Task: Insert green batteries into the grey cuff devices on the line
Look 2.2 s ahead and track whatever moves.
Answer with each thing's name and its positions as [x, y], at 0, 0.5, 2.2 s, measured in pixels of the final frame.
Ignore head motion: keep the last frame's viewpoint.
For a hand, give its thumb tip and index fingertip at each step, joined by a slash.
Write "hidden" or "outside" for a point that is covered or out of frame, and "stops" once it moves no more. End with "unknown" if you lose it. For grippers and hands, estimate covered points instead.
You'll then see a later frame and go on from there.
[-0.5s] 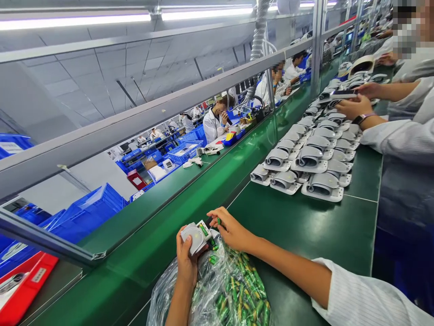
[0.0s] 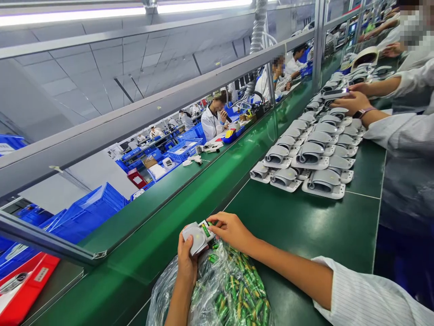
grey cuff device: [197, 236] [196, 237] [302, 220]
right hand: [209, 228]/[206, 223] [212, 238]/[204, 241] [324, 201]/[302, 210]

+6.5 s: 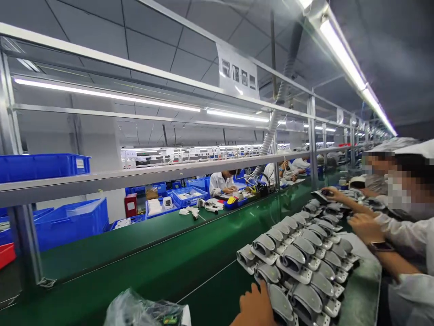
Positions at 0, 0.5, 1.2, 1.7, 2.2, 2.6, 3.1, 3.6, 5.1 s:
handful of green batteries: hidden hidden [185, 296] [179, 305] [182, 300] [186, 305] [192, 312] [191, 311] [175, 311]
left hand: outside/[266, 281] [250, 320]/[235, 273] [168, 295]/[167, 280] [167, 307]/[164, 282] [163, 308]/[164, 289] [166, 312]/[169, 290] [172, 311]/[173, 290] [173, 309]/[172, 292] [167, 306]/[168, 289]

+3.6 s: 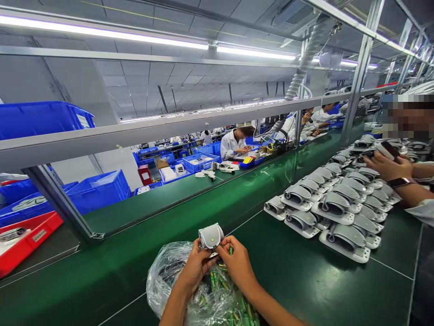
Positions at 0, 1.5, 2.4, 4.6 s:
handful of green batteries: [231, 250] [216, 251] hidden hidden
right hand: [217, 244]/[221, 247] [218, 252]/[209, 249] [216, 250]/[213, 249] unknown

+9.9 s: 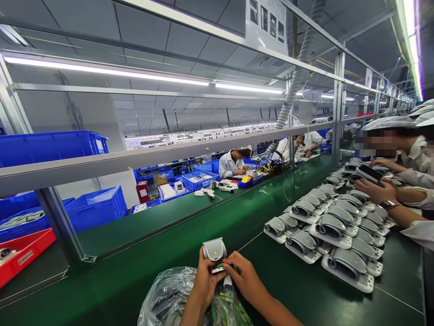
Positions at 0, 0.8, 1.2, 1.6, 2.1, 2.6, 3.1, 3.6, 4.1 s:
grey cuff device: [215, 253] [210, 253] [215, 250] [223, 251] [223, 253] [234, 253] [227, 250] [201, 251] [207, 253]
pair of green batteries: [241, 262] [246, 260] [228, 257] [234, 266] [241, 276] [245, 272] [249, 269] [240, 264] [230, 265]
left hand: [216, 261]/[210, 244] [221, 260]/[206, 249] [217, 265]/[207, 244] [223, 270]/[213, 243] [227, 262]/[213, 244] [227, 257]/[219, 243] [216, 251]/[214, 243] [201, 253]/[199, 249] [205, 251]/[214, 250]
right hand: [223, 262]/[221, 269] [243, 259]/[236, 245] [227, 256]/[226, 264] [225, 255]/[228, 273] [233, 266]/[232, 268] [240, 247]/[238, 257] [242, 243]/[244, 259] [231, 261]/[227, 265] [224, 267]/[228, 265]

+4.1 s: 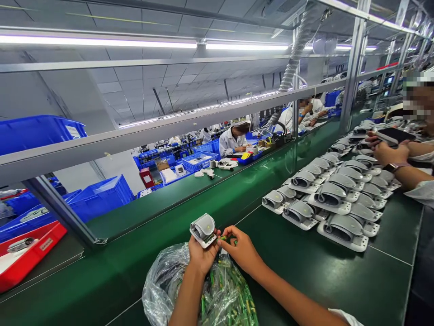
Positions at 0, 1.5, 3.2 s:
grey cuff device: [203, 230] [213, 234] [229, 232]
left hand: [201, 228]/[210, 226] [205, 225]/[224, 226] [218, 228]/[228, 232]

